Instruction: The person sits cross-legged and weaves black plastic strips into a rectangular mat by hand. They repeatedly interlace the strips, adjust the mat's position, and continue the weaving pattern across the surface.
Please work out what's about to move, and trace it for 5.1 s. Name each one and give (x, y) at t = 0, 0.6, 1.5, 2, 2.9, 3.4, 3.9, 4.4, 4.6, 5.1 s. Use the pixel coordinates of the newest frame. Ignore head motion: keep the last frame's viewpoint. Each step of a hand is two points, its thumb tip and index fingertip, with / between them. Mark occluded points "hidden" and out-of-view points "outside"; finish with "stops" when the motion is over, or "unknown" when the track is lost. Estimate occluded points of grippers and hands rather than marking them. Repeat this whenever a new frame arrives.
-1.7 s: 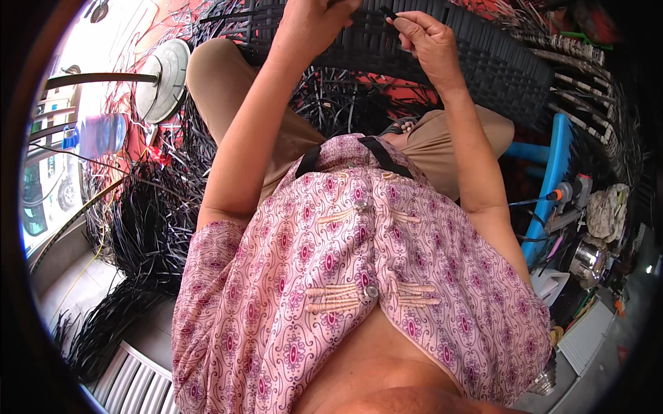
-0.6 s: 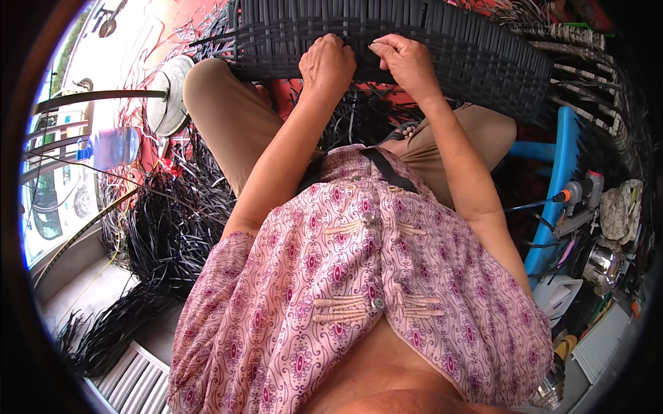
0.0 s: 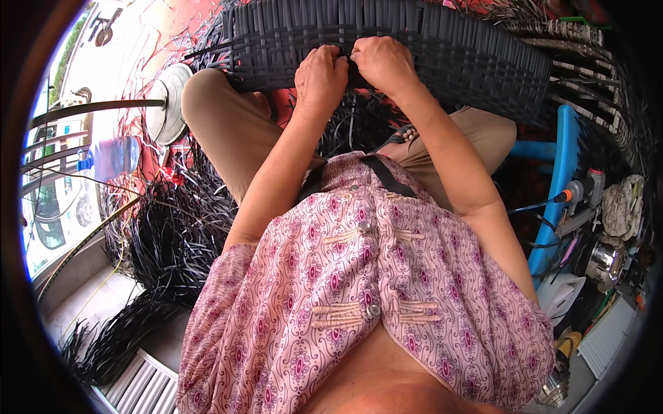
black woven rattan panel: (394, 43) (391, 44) (379, 47) (382, 48) (377, 44) (370, 43) (352, 40) (371, 39) stops
black plastic weaving strip: (348, 56) (340, 56) (328, 48) (318, 53) (310, 56) (295, 53) (263, 55) (298, 48) (296, 50) (290, 56)
left hand: (342, 60)/(334, 53) (331, 58)/(324, 56) (317, 58)/(303, 58) (309, 55)/(302, 53) (304, 58)/(300, 53) (276, 58)/(274, 60) (251, 57)/(250, 55) (293, 58)/(281, 63) (286, 57)/(279, 61) (281, 58)/(279, 60)
right hand: (354, 55)/(357, 55) (350, 60)/(350, 52) (339, 36)/(336, 36) (322, 49)/(324, 43) (314, 53)/(319, 52) (308, 50)/(316, 45) (271, 55)/(270, 50) (301, 44)/(302, 45) (299, 48)/(301, 44) (295, 56)/(295, 53)

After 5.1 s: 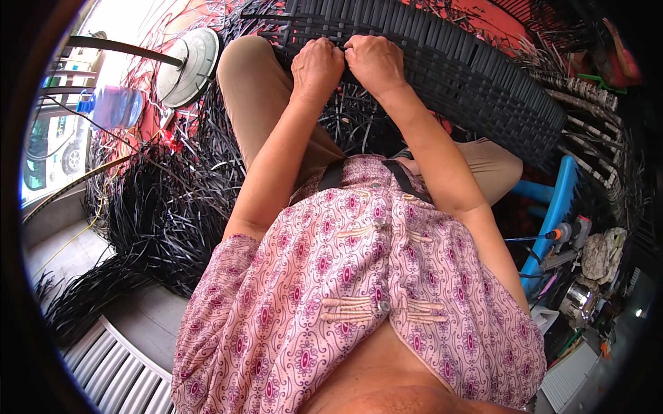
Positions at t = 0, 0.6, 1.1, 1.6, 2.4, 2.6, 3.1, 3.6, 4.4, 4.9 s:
black woven rattan panel: (427, 59) (425, 58) (427, 61) (429, 58) (425, 55) (424, 56) (421, 55) (417, 52) (413, 56) (411, 60)
black plastic weaving strip: (343, 49) (341, 48) (302, 35) (319, 35) (313, 43) (313, 43) (309, 42) (287, 47) (273, 51) (271, 58)
left hand: (334, 48)/(328, 49) (336, 47)/(330, 45) (284, 35)/(280, 38) (310, 44)/(298, 46) (304, 42)/(302, 43) (306, 43)/(301, 42) (304, 41)/(301, 40) (275, 39)/(276, 41) (262, 41)/(259, 42) (261, 47)/(259, 49)
right hand: (350, 50)/(349, 48) (347, 45)/(349, 44) (318, 35)/(317, 27) (324, 28)/(323, 27) (319, 42)/(324, 42) (316, 39)/(323, 40) (312, 38)/(322, 41) (340, 59)/(339, 46) (347, 75)/(356, 51) (349, 79)/(361, 52)

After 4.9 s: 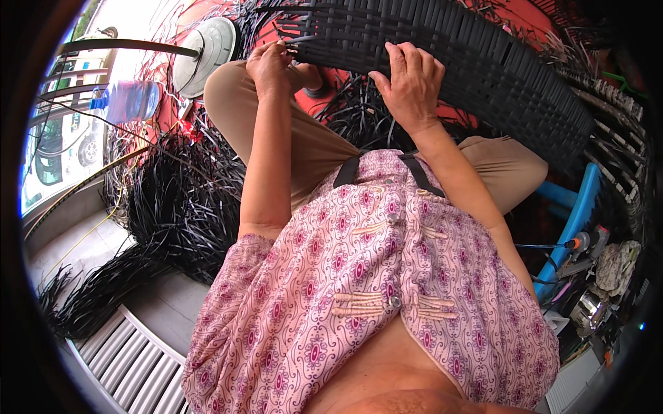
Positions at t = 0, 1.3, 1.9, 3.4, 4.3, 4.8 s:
black woven rattan panel: (440, 56) (455, 72) (458, 65) (463, 74) (456, 65) (457, 65)
left hand: (280, 39)/(277, 41) (292, 30)/(284, 23) (281, 23)/(276, 18) (440, 88)/(452, 71) (436, 95)/(441, 67) (419, 103)/(425, 74)
right hand: (375, 74)/(388, 47) (367, 73)/(374, 48) (443, 96)/(463, 79) (451, 86)/(461, 70) (451, 84)/(450, 69) (417, 60)/(422, 54)

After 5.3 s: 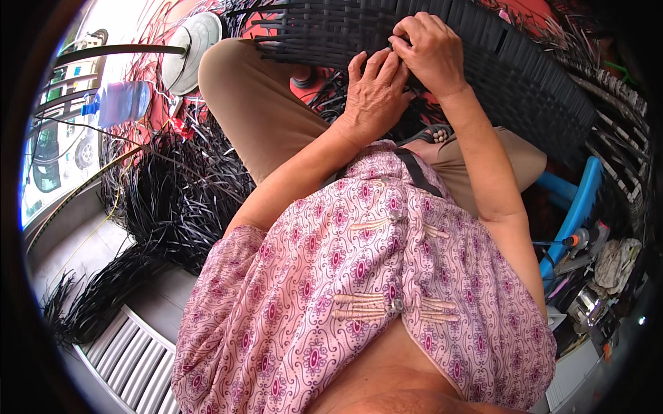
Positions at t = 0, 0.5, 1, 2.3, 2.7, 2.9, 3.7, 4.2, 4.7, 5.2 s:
black woven rattan panel: (440, 47) (435, 39) (433, 35) (459, 27) (463, 20) (467, 17) (478, 25) (487, 26) (485, 30) (482, 35)
left hand: (409, 95)/(409, 59) (389, 73)/(375, 44) (385, 69)/(369, 38) (347, 35)/outside (345, 25)/outside (342, 26)/outside (342, 25)/outside (337, 28)/outside (339, 32)/outside (344, 33)/outside
right hand: (394, 35)/(403, 34) (395, 34)/(403, 33) (394, 34)/(405, 34) (404, 50)/(422, 22) (458, 48)/(485, 37) (481, 52)/(502, 47) (497, 68)/(519, 60) (529, 80)/(544, 84) (556, 99)/(567, 103) (560, 116)/(570, 117)

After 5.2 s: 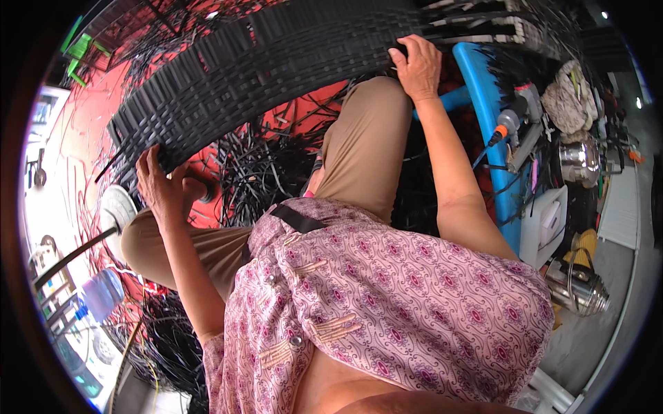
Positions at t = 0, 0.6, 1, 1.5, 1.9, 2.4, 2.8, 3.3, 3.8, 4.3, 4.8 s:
black woven rattan panel: (259, 68) (234, 81) (230, 70) (225, 76) (217, 79) (221, 73) (220, 72) (213, 77) (243, 72) (220, 78) (202, 120)
left hand: (181, 161)/(155, 144) (180, 159)/(157, 138) (230, 125)/(207, 99) (131, 182)/(130, 185) (126, 168)/(130, 163) (114, 189)/(132, 167) (105, 180)/(120, 156) (135, 183)/(156, 169) (139, 164)/(139, 159) (115, 173)/(113, 171) (95, 212)/(96, 234)
right hand: (391, 50)/(401, 40) (288, 97)/(277, 68) (291, 91)/(280, 63) (283, 97)/(283, 63) (282, 98)/(284, 62) (284, 98)/(285, 63) (284, 97)/(285, 62) (286, 97)/(286, 63) (418, 9)/(434, 9) outside/(413, 7) (350, 42)/(365, 30)

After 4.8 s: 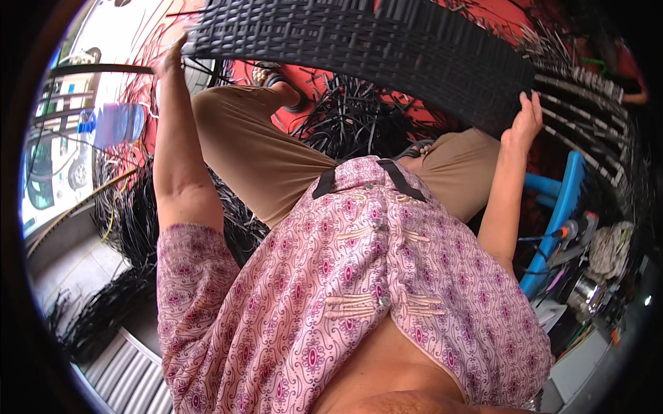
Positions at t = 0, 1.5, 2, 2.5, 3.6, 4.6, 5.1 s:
black woven rattan panel: (373, 43) (353, 37) (368, 24) (369, 26) (370, 46) stops
long black plastic strip: hidden hidden hidden hidden (404, 118) (460, 134) (469, 146)
left hand: (186, 39)/(168, 61) (234, 257)/(234, 256) (230, 257)/(226, 258) (223, 259)/(224, 261) (329, 175)/(321, 168) (432, 133)/(411, 125) (277, 113)/(265, 130)
right hand: (522, 91)/(532, 90) (380, 110)/(398, 78) (405, 107)/(423, 78) (405, 90)/(422, 65) (541, 51)/(524, 37) (499, 142)/(488, 141) (560, 161)/(560, 159)

